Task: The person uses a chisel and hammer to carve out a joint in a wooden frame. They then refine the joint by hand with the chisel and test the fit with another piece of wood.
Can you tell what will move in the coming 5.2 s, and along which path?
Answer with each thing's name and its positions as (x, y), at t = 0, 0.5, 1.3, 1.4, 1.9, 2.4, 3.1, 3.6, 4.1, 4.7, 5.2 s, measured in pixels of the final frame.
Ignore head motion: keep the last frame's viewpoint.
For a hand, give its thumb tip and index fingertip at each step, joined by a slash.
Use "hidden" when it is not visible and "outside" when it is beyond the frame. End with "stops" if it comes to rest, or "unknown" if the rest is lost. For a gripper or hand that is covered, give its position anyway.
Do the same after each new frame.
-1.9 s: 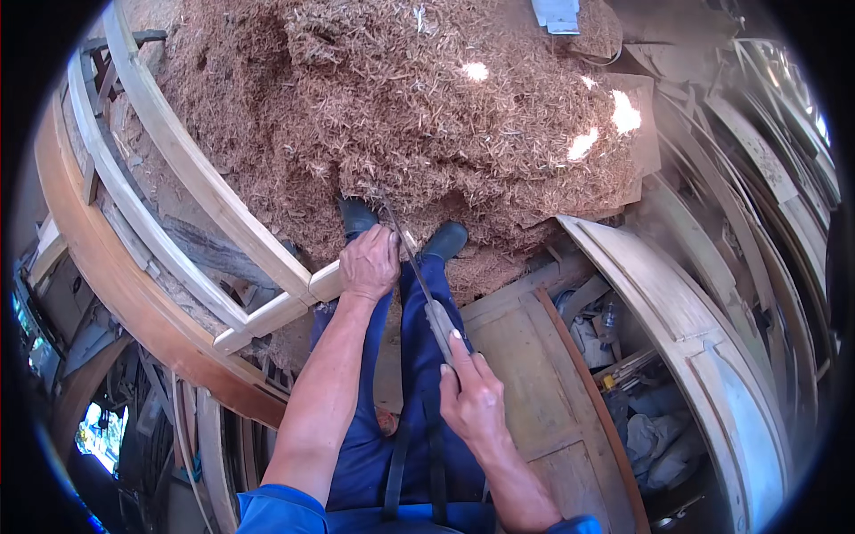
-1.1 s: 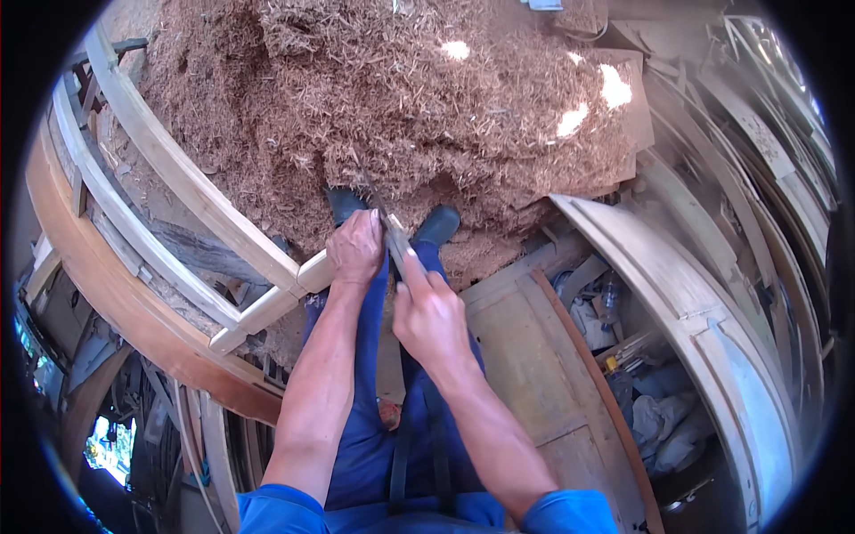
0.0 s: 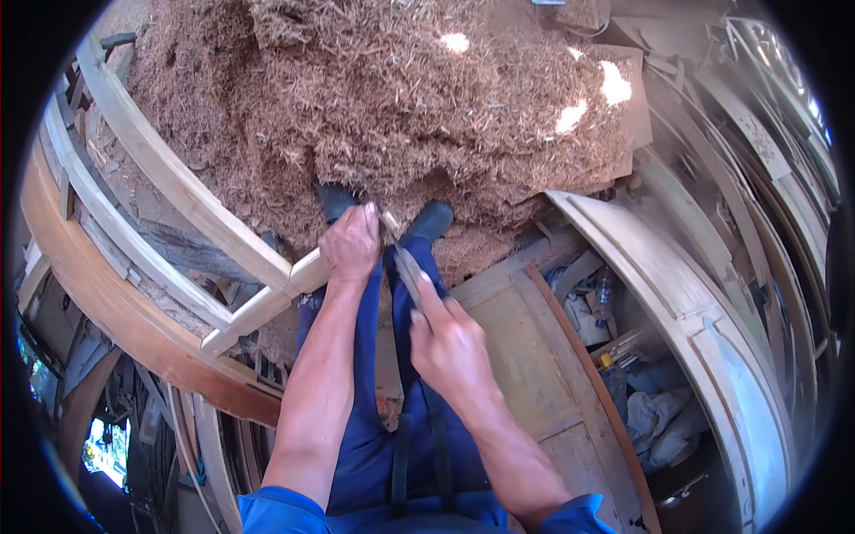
hand saw with grey handle: (402, 260) (411, 279) (393, 237) (416, 287) (424, 294) (397, 248) (398, 257) (420, 296) (447, 267) (488, 322) (498, 329)
left hand: (372, 208)/(365, 221) (372, 208)/(364, 221) (375, 206)/(368, 220) (375, 207)/(369, 222) (376, 211)/(374, 209) (364, 197)/(359, 211) (356, 199)/(350, 211) (357, 202)/(351, 214) (370, 208)/(357, 218) (380, 193)/(376, 207) (360, 282)/(352, 281)
right hand: (421, 319)/(426, 276) (425, 331)/(430, 293) (410, 297)/(418, 263) (428, 338)/(434, 302) (430, 329)/(438, 294) (416, 310)/(421, 265) (415, 314)/(418, 274) (435, 351)/(435, 314) (445, 311)/(454, 281) (488, 362)/(488, 341) (505, 365)/(499, 346)

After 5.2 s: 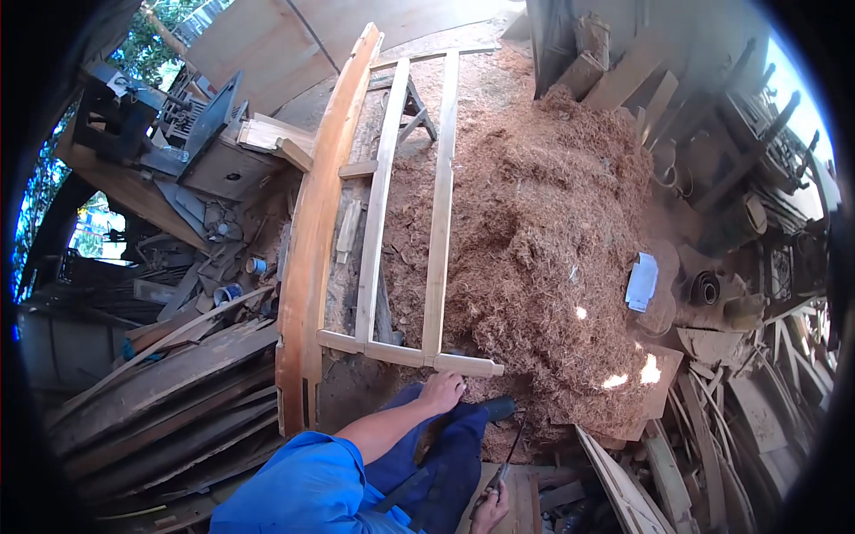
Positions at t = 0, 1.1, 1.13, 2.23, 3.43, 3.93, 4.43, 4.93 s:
hand saw with grey handle: (504, 470) (335, 398) (333, 396) (271, 403) (327, 305) (346, 289) (342, 296) (342, 296)
flat steel chisel blade: hidden (223, 390) (223, 390) (223, 390) (309, 398) (329, 417) (342, 420) (348, 423)
left hand: (465, 385)/(458, 384) (296, 429)/(297, 430) (299, 430)/(299, 430) (257, 422)/(266, 424) (330, 320)/(332, 324) (340, 298)/(338, 291) (364, 344)/(377, 331) (360, 342)/(375, 330)
right hand: (491, 494)/(495, 483) (328, 438)/(333, 417) (327, 438)/(332, 417) (269, 443)/(266, 429) (328, 410)/(336, 407) (337, 424)/(348, 424) (339, 422)/(345, 419) (344, 424)/(353, 419)

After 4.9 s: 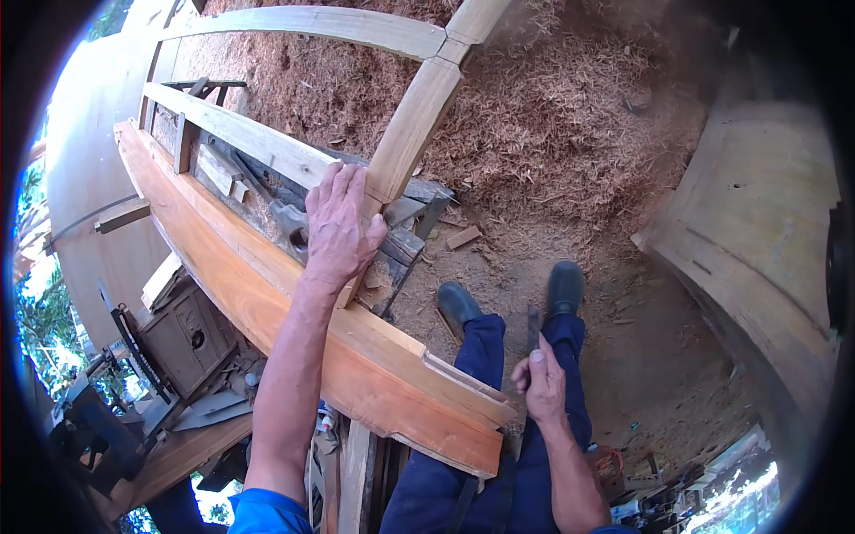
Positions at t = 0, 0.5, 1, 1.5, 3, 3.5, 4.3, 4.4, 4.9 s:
flat steel chisel blade: (534, 334) (430, 285) (447, 223) (485, 258) (570, 379) (472, 363) (406, 228) (404, 224) (393, 219)
left hand: (373, 218)/(358, 169) (383, 211)/(365, 167) (367, 219)/(353, 168) (399, 218)/(374, 179) (398, 213)/(375, 178) (408, 209)/(391, 177) (389, 238)/(361, 162) (383, 232)/(360, 162) (378, 225)/(360, 162)
right hand: (533, 351)/(531, 329) (438, 311)/(445, 283) (448, 235)/(447, 226) (500, 260)/(492, 258) (555, 348)/(553, 330) (494, 332)/(490, 320) (398, 230)/(389, 210) (396, 227)/(389, 207) (391, 219)/(386, 206)

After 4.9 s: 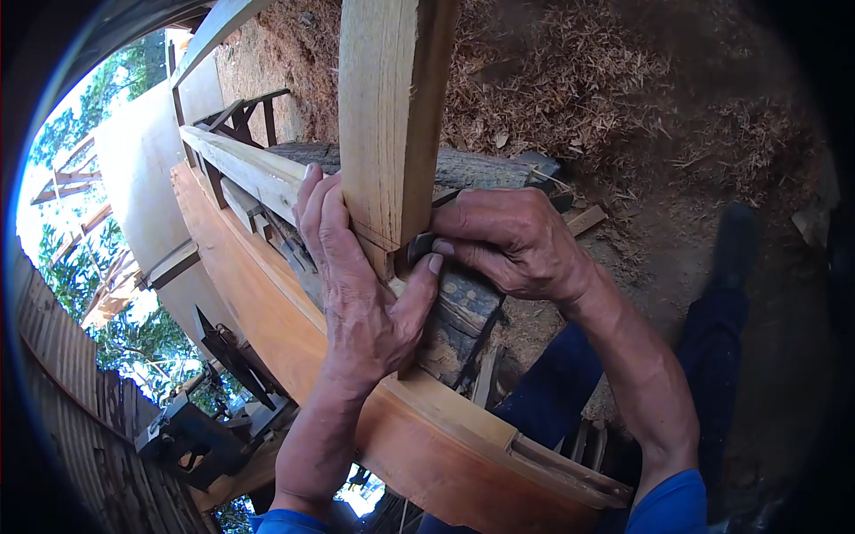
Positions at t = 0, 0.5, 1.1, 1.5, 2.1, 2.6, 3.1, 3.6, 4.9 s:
flat steel chisel blade: (461, 234) (461, 234) (474, 231) (477, 228) (534, 206) (493, 383) (496, 359) (476, 223) outside
left hand: (424, 260)/(345, 172) (415, 260)/(345, 174) (413, 264)/(341, 180) (414, 265)/(341, 180) (391, 288)/(334, 181) (356, 276)/(332, 187) (372, 268)/(350, 193) (385, 260)/(361, 195) (425, 506)/(414, 477)
right hand: (445, 248)/(429, 228) (445, 253)/(428, 233) (446, 255)/(433, 244) (444, 257)/(433, 242) (458, 251)/(476, 241) (479, 325)/(477, 308) (462, 269)/(472, 237) (432, 262)/(450, 259) outside/(613, 533)

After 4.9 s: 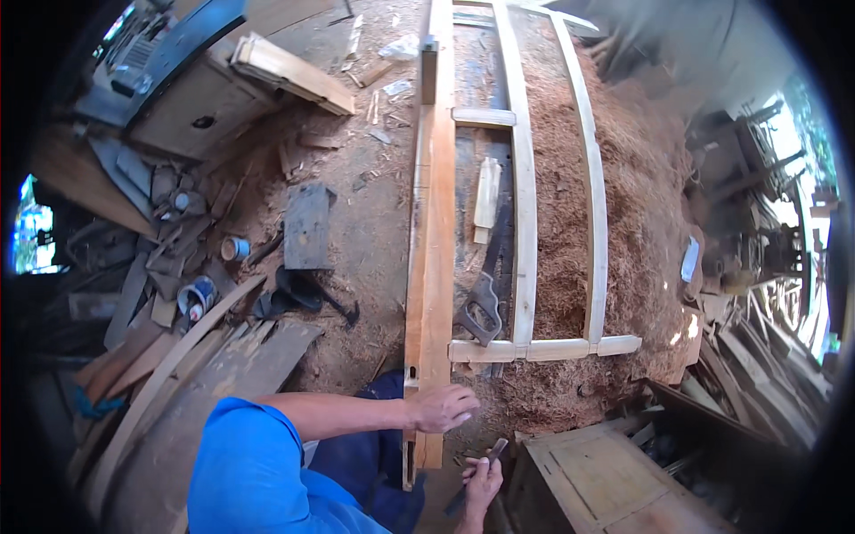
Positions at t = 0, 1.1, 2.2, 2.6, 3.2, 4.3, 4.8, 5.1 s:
flat steel chisel blade: (477, 477) (384, 458) (333, 99) (365, 47) (387, 86) hidden hidden hidden
claw hammer: (339, 307) (339, 307) (339, 307) (339, 307) (339, 307) (354, 302) (336, 318) (309, 241)
left hand: (466, 420)/(474, 407) (379, 437)/(378, 433) (290, 280)/(293, 288) (293, 254)/(298, 262) (329, 298)/(336, 306) (365, 316)/(358, 317) (345, 308)/(354, 314) (236, 243)/(246, 249)
right hand: (480, 463)/(493, 453) (379, 465)/(377, 466) (318, 106)/(330, 116) (344, 51)/(351, 65) (378, 86)/(397, 88) (344, 152)/(352, 137) (256, 217)/(264, 209) (187, 194)/(198, 190)

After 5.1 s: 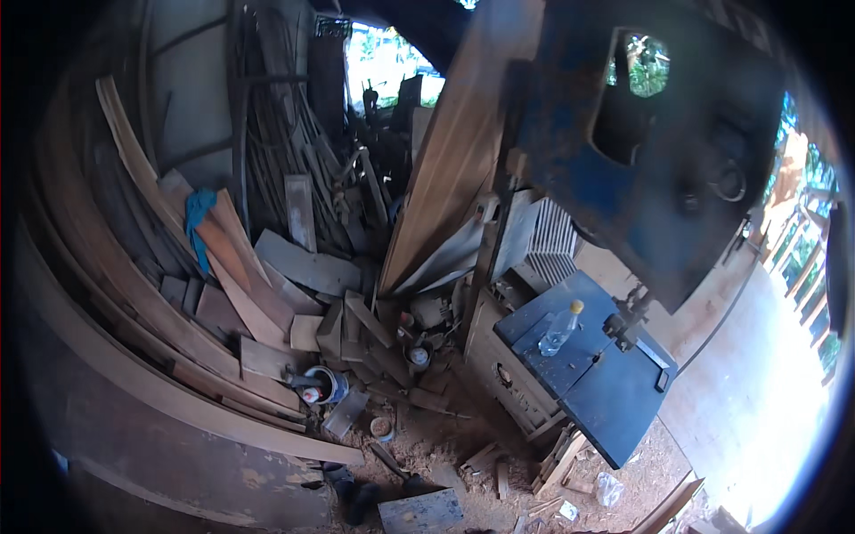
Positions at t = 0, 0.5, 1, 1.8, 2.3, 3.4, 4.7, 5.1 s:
flat steel chisel blade: hidden hidden outside outside (676, 523) hidden outside outside
left hand: (395, 505)/(391, 511) (576, 525)/outside (592, 497)/(582, 497) (644, 419)/(637, 415) (685, 422)/(684, 429) (719, 492)/(713, 496) outside outside
right hand: (435, 506)/(440, 510) outside outside outside (680, 517)/(671, 527) (724, 517)/(716, 524) outside outside

